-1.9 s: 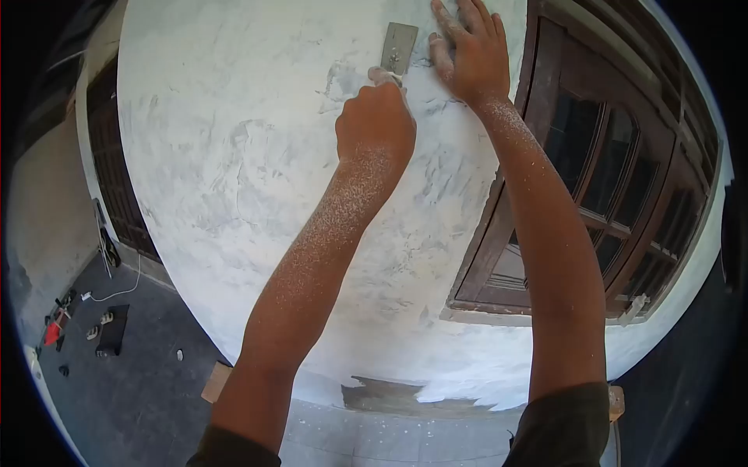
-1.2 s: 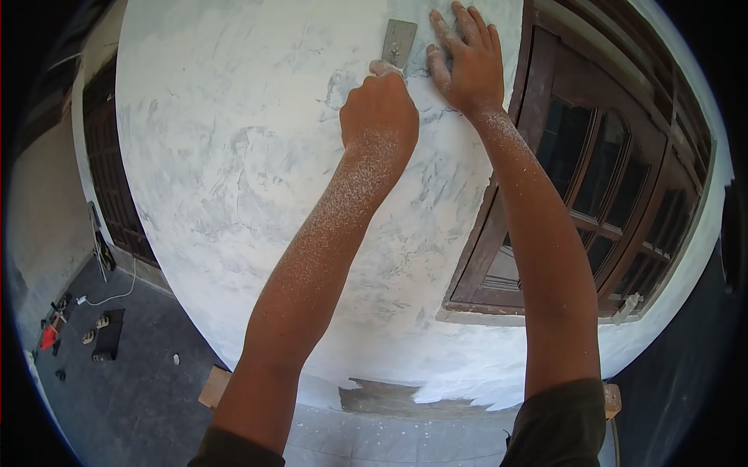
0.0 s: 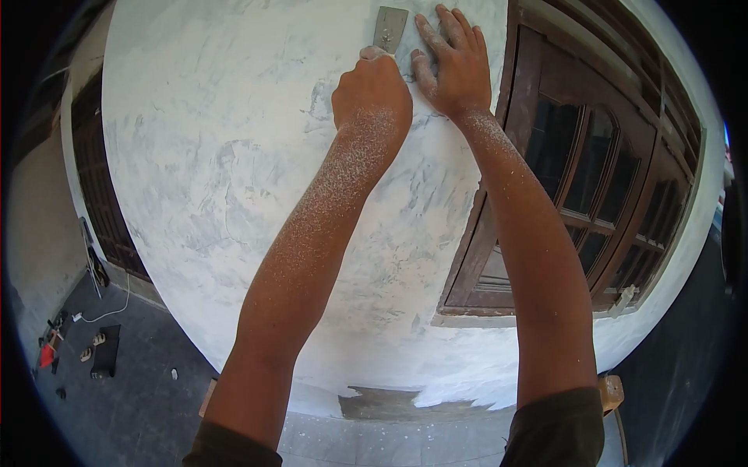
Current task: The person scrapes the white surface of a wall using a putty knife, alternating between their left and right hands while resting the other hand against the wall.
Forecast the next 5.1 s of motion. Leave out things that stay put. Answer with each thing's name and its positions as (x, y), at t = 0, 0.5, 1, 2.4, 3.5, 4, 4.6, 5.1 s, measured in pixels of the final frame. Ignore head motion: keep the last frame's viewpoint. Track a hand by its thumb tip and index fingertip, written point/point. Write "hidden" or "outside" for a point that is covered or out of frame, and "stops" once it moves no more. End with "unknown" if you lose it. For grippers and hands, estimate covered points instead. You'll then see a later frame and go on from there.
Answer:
metal putty knife with dark handle: (387, 41) (386, 12) (381, 12) (383, 11) (376, 65) (380, 61) outside (379, 34)
left hand: (389, 78)/(371, 69) (397, 49)/(375, 43) (389, 53)/(369, 47) (395, 52)/(373, 48) (384, 94)/(363, 92) (388, 93)/(364, 91) (394, 46)/(375, 39) (384, 71)/(366, 64)

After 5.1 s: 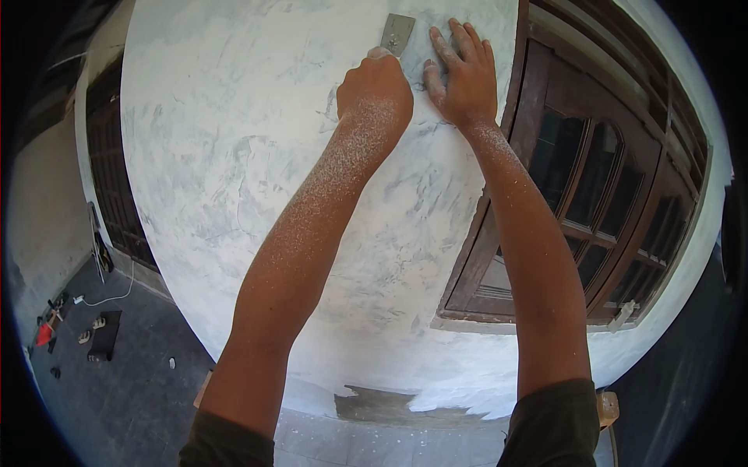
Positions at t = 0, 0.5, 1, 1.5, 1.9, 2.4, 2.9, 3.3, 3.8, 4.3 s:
metal putty knife with dark handle: (394, 43) (397, 48) (406, 18) (406, 34) (401, 35) (396, 19) (394, 15) (396, 29) (394, 62) (402, 16)
left hand: (397, 79)/(380, 71) (399, 78)/(380, 66) (410, 59)/(390, 45) (413, 75)/(395, 60) (406, 72)/(387, 56) (406, 60)/(386, 47) (401, 56)/(382, 43) (404, 61)/(385, 54) (397, 94)/(375, 87) (410, 52)/(388, 46)

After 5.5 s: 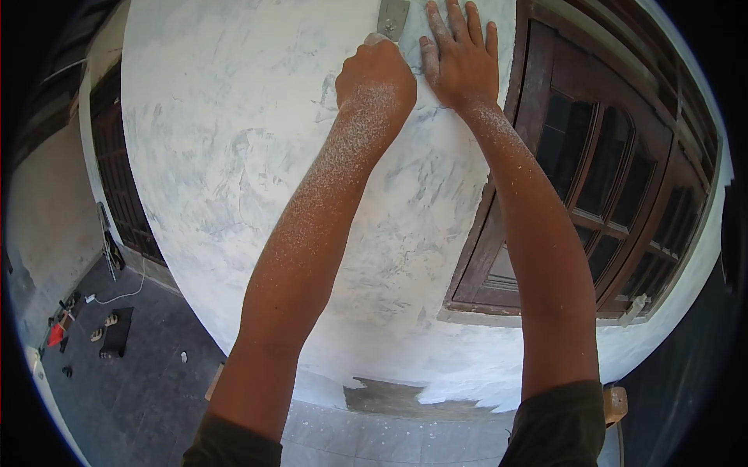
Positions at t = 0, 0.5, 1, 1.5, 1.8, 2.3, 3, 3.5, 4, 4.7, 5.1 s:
metal putty knife with dark handle: (390, 29) (391, 37) outside (390, 36) (390, 6) (390, 60) (386, 67) (385, 76) (384, 33) (388, 0) (389, 4)
left hand: (402, 60)/(376, 56) (397, 70)/(375, 62) (408, 30)/(383, 21) (397, 68)/(375, 59) (400, 43)/(381, 35) (388, 93)/(374, 84) (391, 103)/(366, 88) (396, 104)/(372, 104) (382, 72)/(363, 60) (398, 42)/(377, 27) (398, 50)/(375, 31)

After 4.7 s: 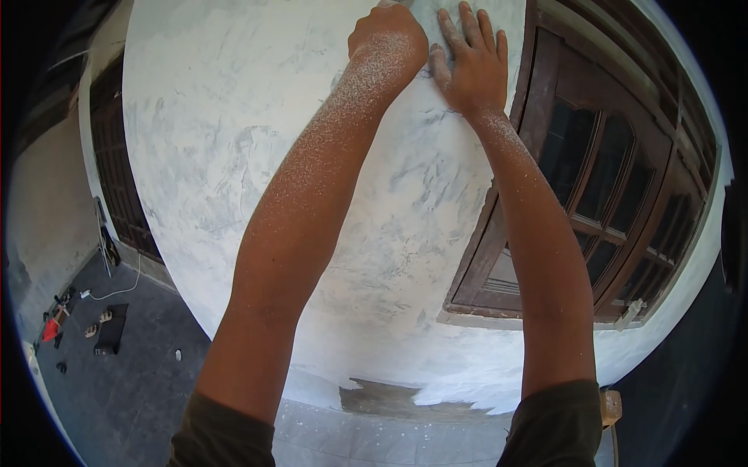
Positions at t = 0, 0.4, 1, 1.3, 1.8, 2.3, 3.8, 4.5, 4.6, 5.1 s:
metal putty knife with dark handle: (401, 2) (402, 6) (398, 69) (397, 90) (400, 50) (399, 43) (401, 9) (394, 28) (396, 18) (395, 41)
left hand: (409, 45)/(388, 29) (408, 52)/(386, 33) (399, 107)/(377, 90) (403, 124)/(378, 110) (400, 93)/(382, 76) (400, 87)/(381, 71) (410, 45)/(384, 34) (396, 69)/(374, 48) (398, 63)/(377, 43) (395, 86)/(372, 61)

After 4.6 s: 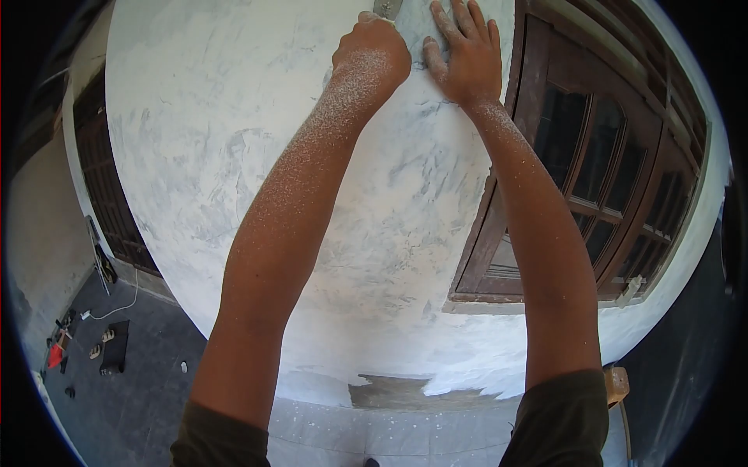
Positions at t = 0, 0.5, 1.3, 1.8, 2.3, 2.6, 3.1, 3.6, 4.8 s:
metal putty knife with dark handle: (386, 11) (386, 34) (393, 18) (398, 8) (399, 36) (398, 29) (391, 26) outside (388, 0)
left hand: (390, 57)/(367, 37) (388, 79)/(363, 56) (398, 53)/(369, 37) (401, 47)/(375, 33) (401, 65)/(374, 53) (404, 58)/(375, 48) (396, 55)/(368, 46) (402, 44)/(369, 27) (400, 49)/(368, 29)

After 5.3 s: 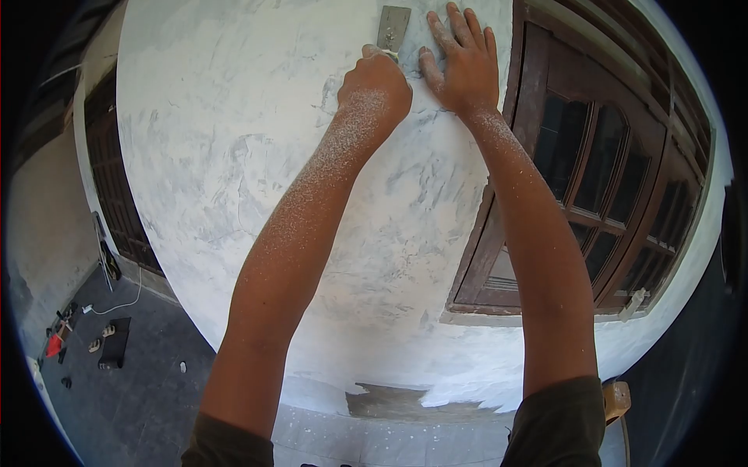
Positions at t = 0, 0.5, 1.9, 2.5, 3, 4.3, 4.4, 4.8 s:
metal putty knife with dark handle: (389, 41) (393, 37) (366, 122) (361, 120) (358, 129) (359, 114) (359, 113) (354, 126)
left hand: (396, 70)/(367, 63) (413, 46)/(387, 43) (352, 70)/(346, 24) unknown
right hand: (427, 52)/(437, 13) (403, 79)/(407, 48) (352, 164)/(371, 138) (353, 160)/(366, 138) (350, 169)/(363, 145) (351, 159)/(364, 134) (351, 159)/(365, 134) (346, 166)/(358, 140)

